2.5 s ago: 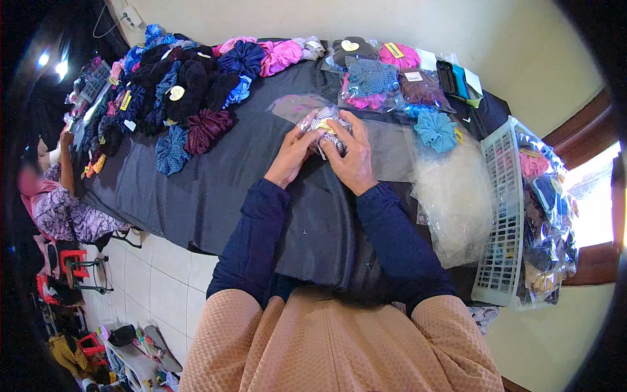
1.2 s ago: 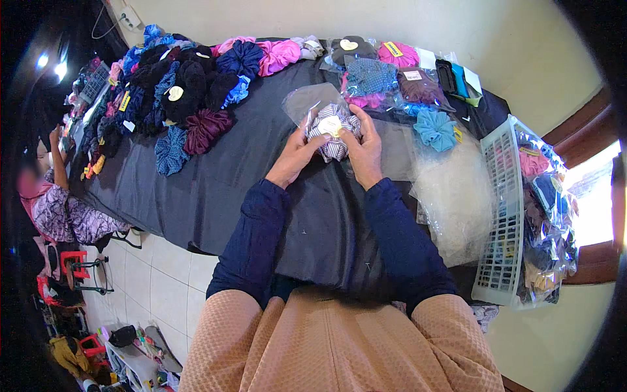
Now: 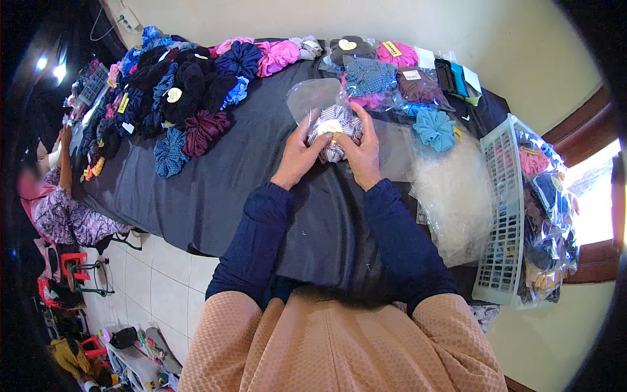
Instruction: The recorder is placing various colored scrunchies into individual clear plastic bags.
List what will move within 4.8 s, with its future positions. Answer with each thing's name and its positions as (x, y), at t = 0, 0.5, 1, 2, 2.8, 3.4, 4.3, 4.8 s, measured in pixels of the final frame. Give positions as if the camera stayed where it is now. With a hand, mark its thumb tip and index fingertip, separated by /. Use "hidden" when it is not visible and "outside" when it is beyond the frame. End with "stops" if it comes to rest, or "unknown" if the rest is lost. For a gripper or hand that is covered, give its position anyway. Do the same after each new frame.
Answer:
purple and white striped scrunchie: (334, 132) (331, 134) (334, 137) (326, 126) (339, 119) (324, 120) (334, 119) (332, 119)
left hand: (330, 136)/(318, 112) (326, 136)/(314, 107) (332, 142)/(325, 113) (317, 126)/(311, 114) (329, 133)/(332, 124) (308, 120)/(302, 109) (334, 142)/(324, 116) (302, 116)/(320, 118)
right hand: (340, 135)/(354, 106) (342, 130)/(341, 117) (344, 130)/(343, 125) (327, 142)/(338, 111) (339, 132)/(355, 119) (338, 137)/(350, 116) (341, 135)/(352, 122) (340, 135)/(349, 123)

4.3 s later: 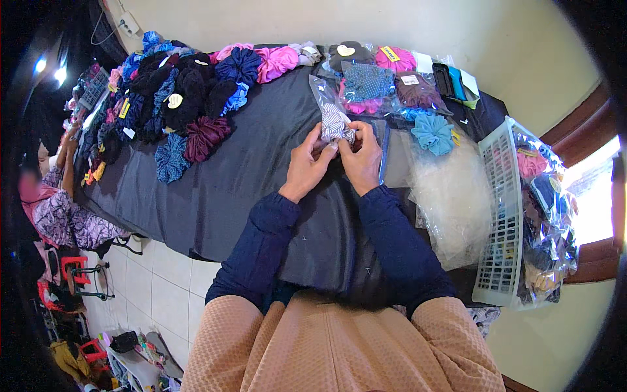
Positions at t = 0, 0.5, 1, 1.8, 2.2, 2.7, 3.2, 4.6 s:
purple and white striped scrunchie: (334, 124) (332, 125) (295, 135) (292, 122) (297, 114) (307, 116) (281, 132) (284, 113)
clear plastic bag: (328, 106) (322, 109) (285, 117) (287, 114) (293, 112) (305, 115) (286, 133) (301, 114)
left hand: (333, 147)/(324, 122) (302, 122)/(320, 124) (271, 114)/(307, 111) (288, 118)/(312, 112) (301, 120)/(322, 116) (301, 121)/(321, 118) (253, 115)/(289, 106) (279, 118)/(284, 112)
right hand: (341, 141)/(352, 127) (339, 141)/(349, 128) (320, 158)/(322, 136) (299, 171)/(305, 142) (296, 172)/(309, 137) (317, 154)/(318, 137) (300, 183)/(295, 153) (342, 144)/(340, 135)

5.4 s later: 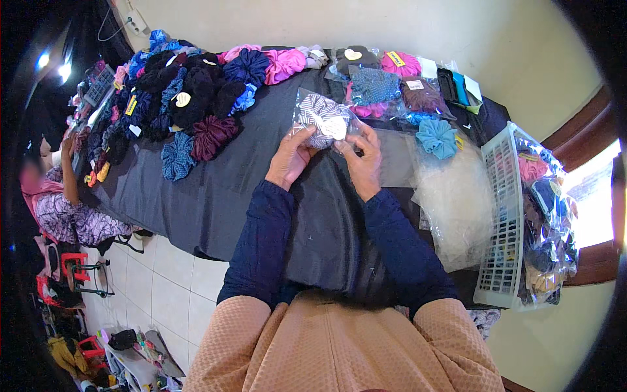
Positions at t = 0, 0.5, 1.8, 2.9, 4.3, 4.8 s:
purple and white striped scrunchie: (322, 121) (324, 124) (316, 123) (314, 120) (300, 116) (314, 114)
left hand: (310, 127)/(316, 120) (307, 123)/(314, 121) (311, 128)/(305, 116) (315, 130)/(313, 119) (295, 122)/(299, 118) (288, 119)/(299, 114)
right hand: (337, 145)/(344, 138) (346, 145)/(347, 142) (338, 143)/(341, 131) (338, 146)/(328, 131) (344, 142)/(348, 125) (353, 135)/(346, 135)

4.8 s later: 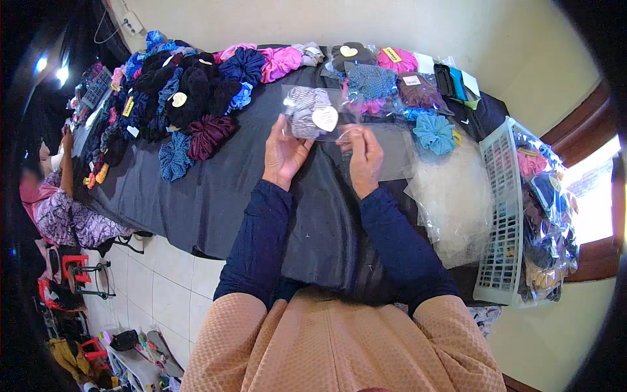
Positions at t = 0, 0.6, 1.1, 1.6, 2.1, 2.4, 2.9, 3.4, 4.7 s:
purple and white striped scrunchie: (311, 112) (325, 117) (333, 122) (328, 125) (325, 122) (325, 123) (326, 126) (322, 123) (328, 154)
clear plastic bag: (322, 114) (341, 104) (346, 109) (340, 112) (338, 114) (337, 114) (335, 117) (325, 107) (332, 138)
left hand: (284, 116)/(295, 111) (317, 137)/(316, 116) (326, 143)/(313, 113) (333, 144)/(319, 114) (322, 140)/(313, 111) (322, 140)/(312, 110) (328, 142)/(317, 112) (324, 135)/(314, 114) (311, 128)/(317, 132)
right hand: (349, 132)/(343, 132) (351, 134)/(363, 112) (358, 132)/(368, 114) (355, 139)/(386, 109) (348, 140)/(353, 125) (347, 137)/(350, 128) (346, 139)/(346, 131) (356, 134)/(371, 112) (361, 128)/(355, 128)

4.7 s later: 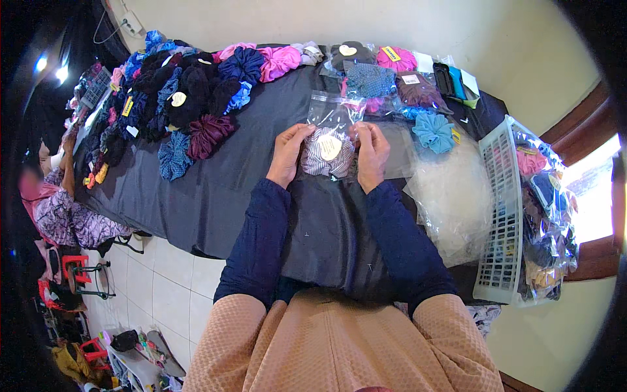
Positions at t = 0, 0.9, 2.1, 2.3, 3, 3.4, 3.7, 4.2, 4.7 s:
purple and white striped scrunchie: (327, 153) (327, 152) (321, 155) (317, 152) (313, 137) (311, 141) (309, 142) (304, 145) (316, 138)
clear plastic bag: (331, 137) (331, 137) (322, 144) (318, 142) (313, 126) (311, 133) (309, 138) (305, 143) (317, 137)
left hand: (311, 127)/(317, 131) (309, 126)/(312, 131) (295, 126)/(301, 134) (292, 122)/(297, 131) (289, 118)/(292, 123) (284, 124)/(291, 126) (279, 125)/(283, 118) (278, 124)/(278, 122) (291, 120)/(304, 122)
right hand: (360, 127)/(355, 127) (360, 128)/(356, 133) (348, 134)/(343, 135) (338, 139)/(340, 137) (328, 148)/(337, 130) (326, 151)/(332, 129) (322, 155)/(327, 128) (319, 155)/(319, 132) (332, 137)/(337, 125)

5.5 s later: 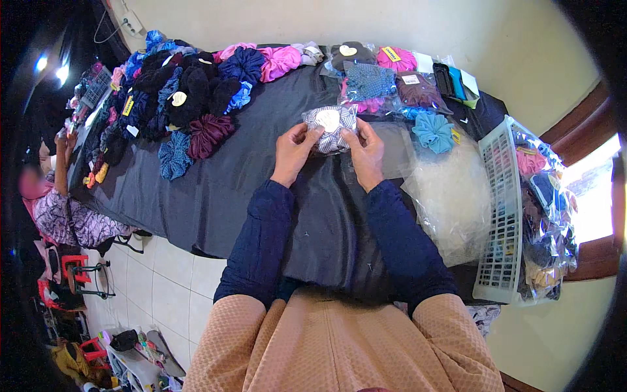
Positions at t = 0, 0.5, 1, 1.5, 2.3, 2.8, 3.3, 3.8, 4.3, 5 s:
purple and white striped scrunchie: (330, 129) (328, 131) (331, 123) (389, 55) (395, 56) (394, 59) (400, 57) stops
clear plastic bag: (330, 129) (328, 131) (331, 123) (389, 55) (395, 56) (394, 59) (400, 57) stops
clear plastic bag: (390, 152) (390, 152) (390, 152) (390, 152) (390, 152) (390, 152) (390, 152) (390, 152) (367, 141) (323, 127)
left hand: (320, 130)/(319, 129) (321, 129)/(315, 132) (307, 119)/(313, 126) (303, 118)/(315, 123) (311, 124)/(318, 128) (310, 126)/(317, 128) (308, 125)/(315, 128) (313, 124)/(319, 126) (311, 123)/(316, 124) (285, 118)/(284, 117)
right hand: (343, 132)/(348, 118) (343, 131)/(349, 116) (341, 135)/(350, 115) (395, 64)/(406, 52) (403, 61)/(399, 48) (402, 65)/(399, 55) (414, 67)/(407, 51) (451, 184)/(452, 176) (371, 183)/(377, 165) (328, 149)/(324, 150)

